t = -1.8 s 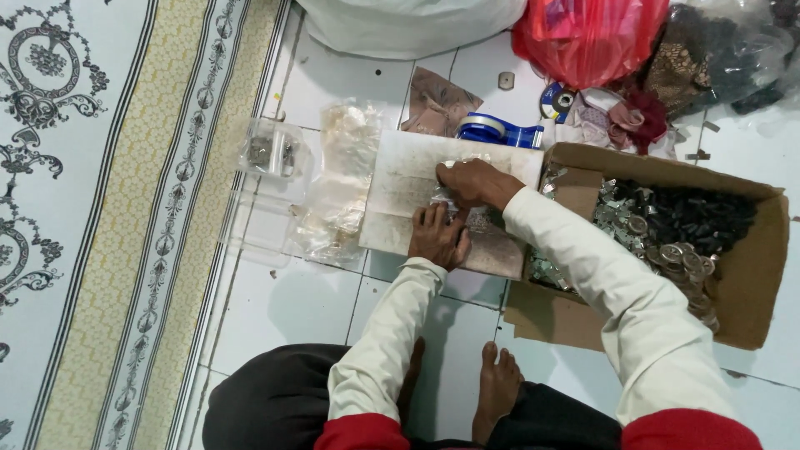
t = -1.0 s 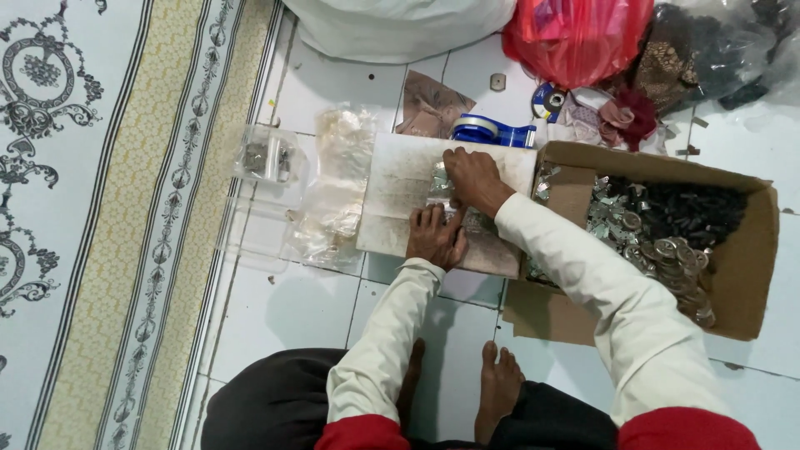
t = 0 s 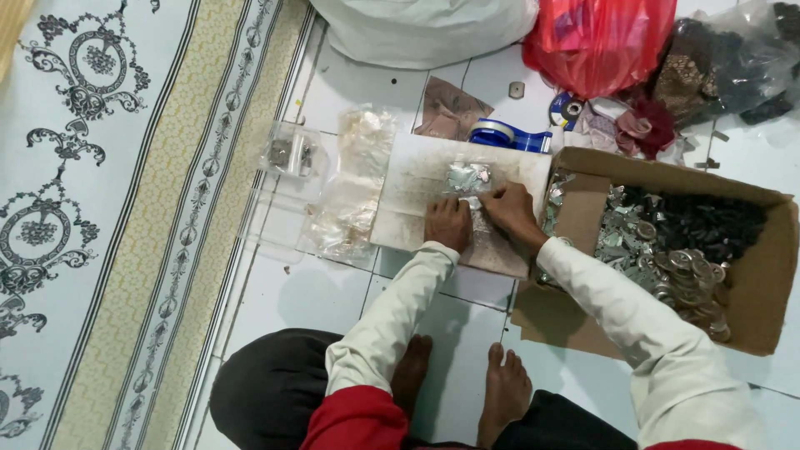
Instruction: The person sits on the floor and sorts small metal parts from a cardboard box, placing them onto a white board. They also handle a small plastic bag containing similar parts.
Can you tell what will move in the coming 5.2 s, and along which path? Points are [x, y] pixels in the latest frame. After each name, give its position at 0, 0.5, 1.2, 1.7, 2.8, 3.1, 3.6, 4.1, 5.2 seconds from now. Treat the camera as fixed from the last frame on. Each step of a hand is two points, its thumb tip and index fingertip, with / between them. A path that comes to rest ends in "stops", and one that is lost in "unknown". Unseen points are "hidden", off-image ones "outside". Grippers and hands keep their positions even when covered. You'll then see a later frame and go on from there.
small clear plastic bag of metal parts: [466, 183] [477, 182] [468, 189] [420, 202] [287, 154] [296, 160] stops
left hand: [466, 210]/[464, 211] [462, 198]/[457, 149] [445, 168]/[445, 176] [404, 189]/[401, 188] [261, 148]/[260, 148] [253, 149]/[253, 155] [361, 142]/[349, 150] [568, 212]/[571, 213] [564, 214]/[560, 212]
right hand: [482, 197]/[487, 199] [474, 197]/[479, 193] [484, 190]/[489, 185] [421, 199]/[433, 202] [292, 151]/[304, 139] [318, 164]/[326, 152] [421, 179]/[422, 176] [578, 219]/[578, 214] [568, 242]/[581, 252]

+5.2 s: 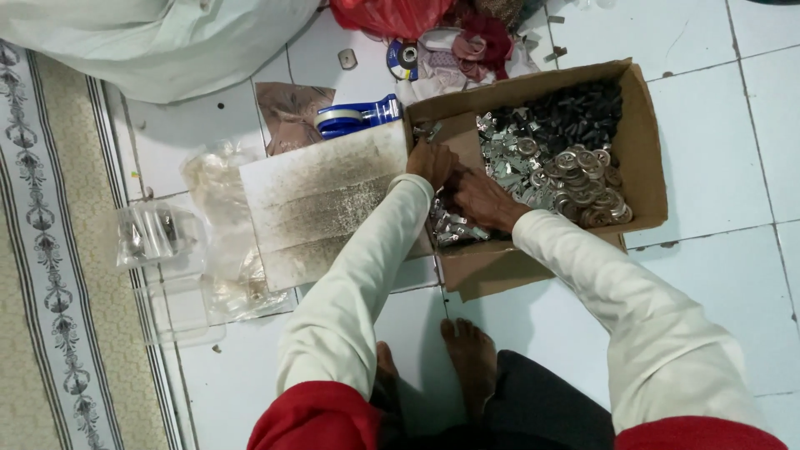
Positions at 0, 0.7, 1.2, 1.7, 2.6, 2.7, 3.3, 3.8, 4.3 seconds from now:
small silver metal clip: hidden hidden [274, 170] [264, 188] [257, 198] stops
small silver metal clip: hidden hidden [318, 166] [272, 187] [266, 196] stops
left hand: [441, 167]/[438, 167] [438, 147]/[443, 145] [273, 175]/[272, 168] [256, 192]/[251, 185] [283, 160]/[284, 156] [345, 166]/[346, 162] [444, 181]/[447, 189] [445, 177]/[446, 172] [459, 170]/[464, 172]
right hand: [444, 204]/[463, 207] [457, 175]/[447, 160] [315, 172]/[299, 163] [259, 191]/[248, 185] [347, 128]/[343, 119] [393, 128]/[396, 119] [450, 205]/[459, 200] [453, 212]/[454, 193] [459, 186]/[453, 187]

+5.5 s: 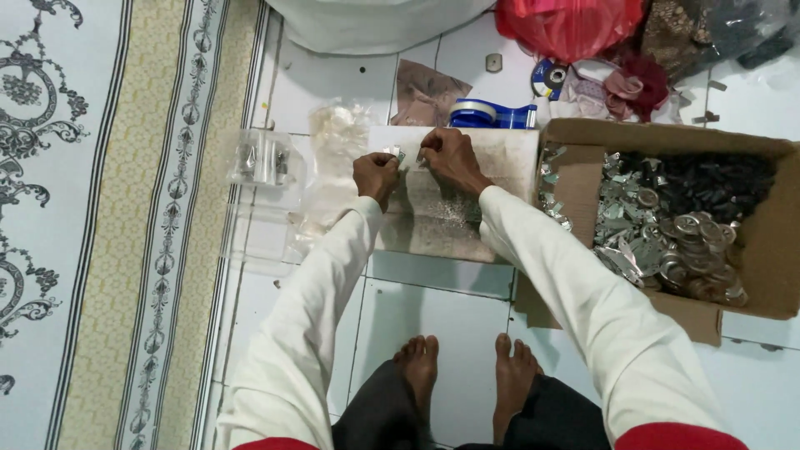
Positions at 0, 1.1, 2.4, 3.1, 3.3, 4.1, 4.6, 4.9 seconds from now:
small silver metal clip: hidden hidden hidden hidden [579, 180] [417, 156] stops
small silver metal clip: hidden hidden hidden hidden [591, 159] [427, 157] stops
left hand: [400, 164]/[399, 161] [406, 156]/[402, 156] [560, 198]/[559, 207] [586, 209]/[589, 210] [573, 195]/[580, 192] [415, 161]/[413, 153] [416, 157]/[411, 152] [468, 148]/[469, 144]
right hand: [420, 151]/[419, 145] [430, 143]/[425, 134] [587, 212]/[583, 204] [608, 186]/[606, 172] [598, 152]/[600, 140] [429, 157]/[421, 148] [436, 151]/[428, 139] [530, 122]/[528, 111]

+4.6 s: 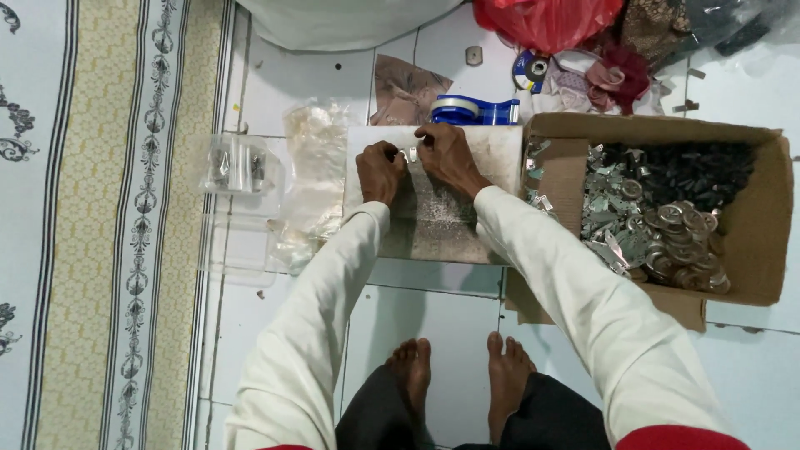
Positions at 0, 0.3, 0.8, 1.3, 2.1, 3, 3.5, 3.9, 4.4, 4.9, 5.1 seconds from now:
small silver metal clip: hidden hidden hidden hidden [545, 161] [434, 152] [421, 151] stops
small silver metal clip: hidden hidden hidden hidden [561, 150] [461, 150] [434, 151] stops
left hand: [400, 154]/[395, 149] [454, 143]/[455, 138] [549, 182]/[547, 193] [549, 182]/[546, 192] [549, 169]/[530, 182] [439, 164]/[435, 164] [418, 161]/[416, 164] [422, 161]/[417, 166] [544, 175]/[549, 169] [549, 193]/[543, 197] [550, 198]/[544, 194]
right hand: [421, 147]/[412, 135] [517, 112]/[514, 101] [567, 191]/[561, 174] [572, 199]/[564, 187] [578, 155]/[572, 143] [466, 144]/[465, 133] [433, 150]/[432, 140] [439, 146]/[435, 136] [548, 170]/[548, 158] [568, 194]/[564, 193] [577, 198]/[570, 188]

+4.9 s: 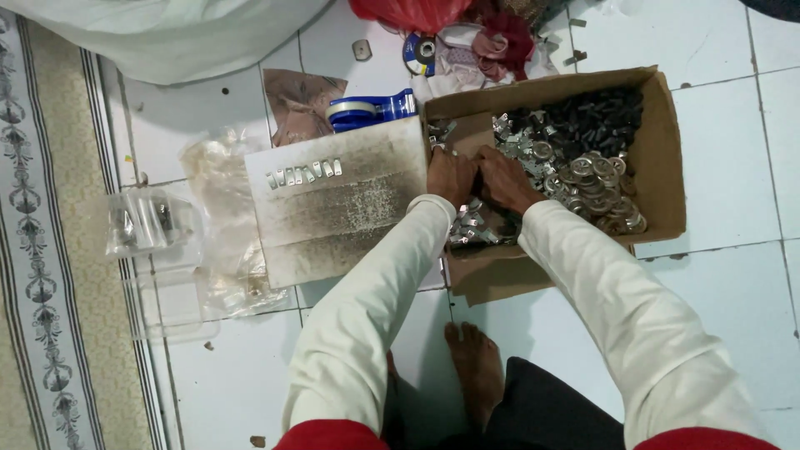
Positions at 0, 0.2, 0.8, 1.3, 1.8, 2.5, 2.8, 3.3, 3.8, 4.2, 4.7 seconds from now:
small silver metal clip: hidden hidden [488, 151] [389, 152] [350, 157] [357, 157] stops
small silver metal clip: hidden hidden hidden hidden hidden hidden hidden hidden hidden [426, 118] [376, 142]
small silver metal clip: hidden hidden hidden hidden hidden hidden hidden hidden hidden [457, 119] [386, 145]
left hand: [464, 176]/[460, 180] [466, 180]/[460, 177] [468, 158]/[472, 155] [353, 151]/[363, 145] [338, 143]/[344, 152] [393, 129]/[397, 128] [474, 156]/[473, 156] [470, 162]/[471, 165] [471, 166]/[465, 161] [424, 120]/[430, 109] [378, 147]/[380, 138]
right hand: [479, 174]/[476, 173] [488, 175]/[480, 166] [490, 155]/[487, 144] [393, 159]/[382, 148] [355, 160]/[346, 152] [425, 120]/[421, 112] [490, 183]/[487, 170] [485, 190]/[488, 183] [487, 180]/[484, 158] [453, 118]/[456, 105] [390, 148]/[381, 140]

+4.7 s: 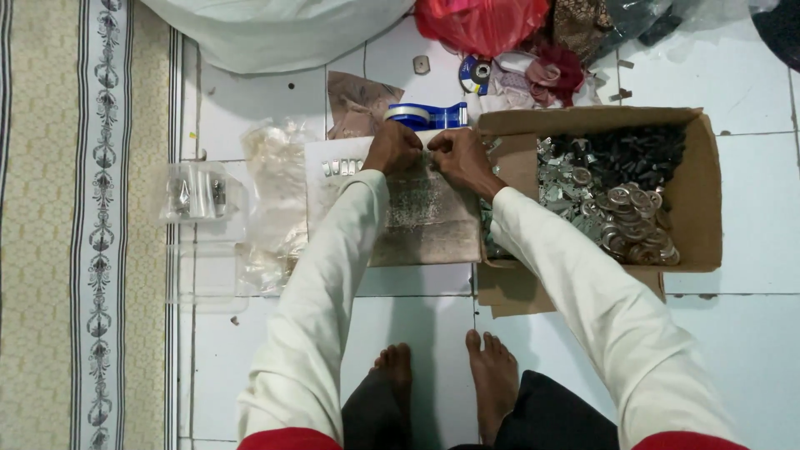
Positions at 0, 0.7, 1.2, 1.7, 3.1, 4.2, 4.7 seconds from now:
left hand: [420, 155]/[423, 147] [414, 135]/[413, 136] [504, 184]/[501, 185] [495, 189]/[496, 199] [441, 147]/[441, 145] [432, 128]/[434, 130] [516, 179]/[510, 182]
right hand: [435, 156]/[427, 147] [442, 142]/[438, 131] [519, 202]/[517, 177] [515, 194]/[512, 192] [456, 156]/[455, 147] [484, 140]/[482, 136] [524, 192]/[518, 183]

